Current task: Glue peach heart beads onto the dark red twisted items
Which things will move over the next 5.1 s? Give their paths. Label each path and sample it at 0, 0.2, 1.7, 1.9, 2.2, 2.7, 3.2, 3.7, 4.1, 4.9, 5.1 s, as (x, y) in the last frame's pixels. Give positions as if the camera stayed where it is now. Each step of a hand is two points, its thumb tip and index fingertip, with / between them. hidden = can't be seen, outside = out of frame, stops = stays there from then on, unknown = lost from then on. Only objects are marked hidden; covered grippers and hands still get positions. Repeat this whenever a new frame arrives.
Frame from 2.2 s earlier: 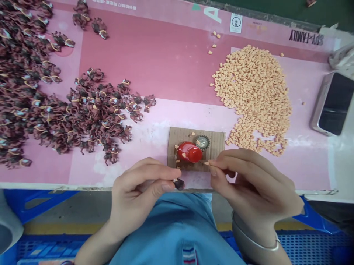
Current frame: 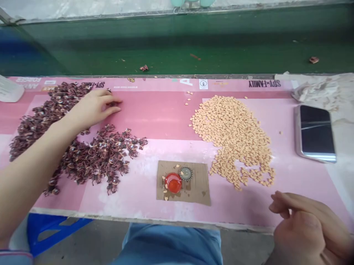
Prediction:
dark red twisted figure: hidden hidden hidden hidden (125, 209) hidden hidden hidden (157, 202) (132, 210) (132, 210)
peach heart bead: hidden hidden hidden hidden hidden hidden hidden (176, 216) (177, 205) (179, 188) (178, 189)
left hand: (123, 106)/(120, 104) (131, 114)/(120, 111) unknown
right hand: (297, 211)/(282, 199) (284, 200)/(273, 196) (266, 185)/(262, 185) (264, 181)/(259, 183) (262, 187)/(260, 187) (246, 195)/(241, 202) (186, 230)/(174, 233) (183, 211)/(173, 217) (184, 199)/(175, 206) (188, 198)/(177, 191) (188, 196)/(177, 192)

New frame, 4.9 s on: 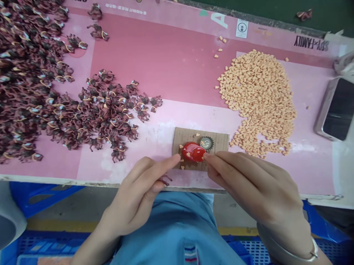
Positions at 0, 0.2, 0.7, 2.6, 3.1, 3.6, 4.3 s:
dark red twisted figure: (165, 179) (171, 179) (198, 191) outside stops
dark red twisted figure: (98, 32) (98, 32) (98, 32) (90, 17) hidden hidden (185, 190)
peach heart bead: (203, 157) (204, 158) (199, 183) hidden hidden hidden hidden
left hand: (162, 184)/(180, 155) (165, 185)/(173, 166) (178, 190)/(183, 192) (99, 26)/(100, 26) unknown
right hand: (213, 168)/(203, 160) (215, 165)/(204, 161) (211, 170)/(197, 181) unknown

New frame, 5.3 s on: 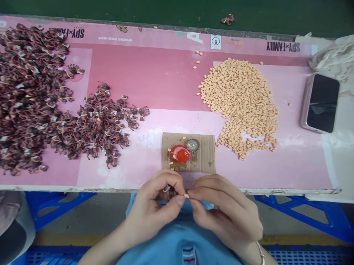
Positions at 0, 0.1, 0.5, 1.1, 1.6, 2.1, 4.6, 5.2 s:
dark red twisted figure: (170, 191) (169, 192) (156, 184) (156, 184) (142, 168) (140, 170) (181, 15) (181, 15)
peach heart bead: (187, 196) (185, 195) (179, 186) (177, 189) (189, 157) (186, 159) hidden hidden
left hand: (183, 194)/(182, 201) (180, 193)/(182, 201) (171, 184)/(174, 191) (173, 186)/(174, 195) (140, 173)/(153, 164) (146, 172)/(150, 167) (112, 110)/(111, 101) (161, 174)/(170, 180)
right hand: (192, 188)/(189, 198) (191, 187)/(188, 197) (195, 170)/(193, 181) (181, 180)/(177, 191) (193, 156)/(187, 166) (191, 160)/(186, 169) (251, 163)/(250, 160) (232, 172)/(232, 179)

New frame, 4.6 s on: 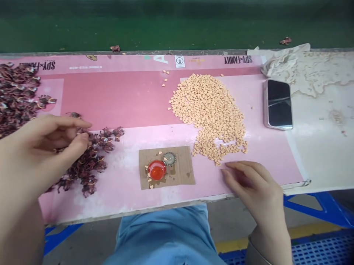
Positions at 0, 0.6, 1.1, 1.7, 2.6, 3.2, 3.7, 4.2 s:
dark red twisted figure: (81, 132) hidden hidden (107, 188) (138, 198) (139, 200) (136, 192) hidden
peach heart bead: hidden (207, 189) (157, 211) (160, 177) (164, 176) (142, 200) hidden hidden
left hand: (84, 139)/(84, 128) (134, 197)/(143, 203) (149, 205)/(155, 219) (113, 198)/(119, 196) (137, 200)/(135, 209) (135, 205)/(136, 212) (131, 186)/(141, 188) unknown
right hand: (227, 168)/(226, 166) (204, 184)/(204, 191) (165, 200)/(158, 215) (168, 174)/(158, 182) (170, 178)/(162, 186) (149, 200)/(140, 203) (225, 180)/(213, 168) (243, 163)/(243, 160)

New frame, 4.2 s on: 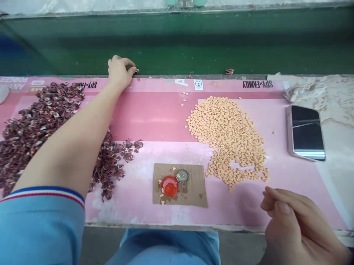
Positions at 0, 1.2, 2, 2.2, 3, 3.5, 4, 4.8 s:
dark red twisted figure: hidden (158, 178) hidden hidden hidden hidden hidden (135, 207)
peach heart bead: hidden hidden hidden hidden (171, 226) (162, 225) (175, 201) (174, 191)
right hand: (265, 193)/(264, 190) (259, 178)/(256, 178) (239, 190)/(237, 191) (236, 184)/(233, 186) (178, 221)/(173, 226) (167, 219)/(161, 226) (179, 199)/(173, 211) (178, 192)/(177, 206)

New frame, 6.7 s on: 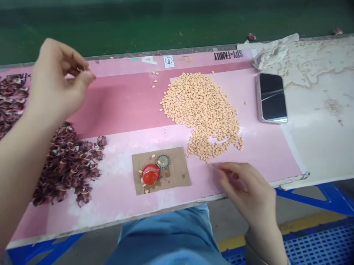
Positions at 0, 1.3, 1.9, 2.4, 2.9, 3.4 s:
dark red twisted figure: (101, 141) (101, 141) (100, 140) (98, 151) (95, 164) (103, 200)
peach heart bead: hidden (143, 223) (155, 182) (152, 175) (151, 182) (144, 185)
right hand: (223, 167)/(217, 167) (153, 213)/(159, 246) (164, 179)/(167, 196) (161, 174)/(162, 192) (159, 185)/(159, 201) (155, 186)/(156, 210)

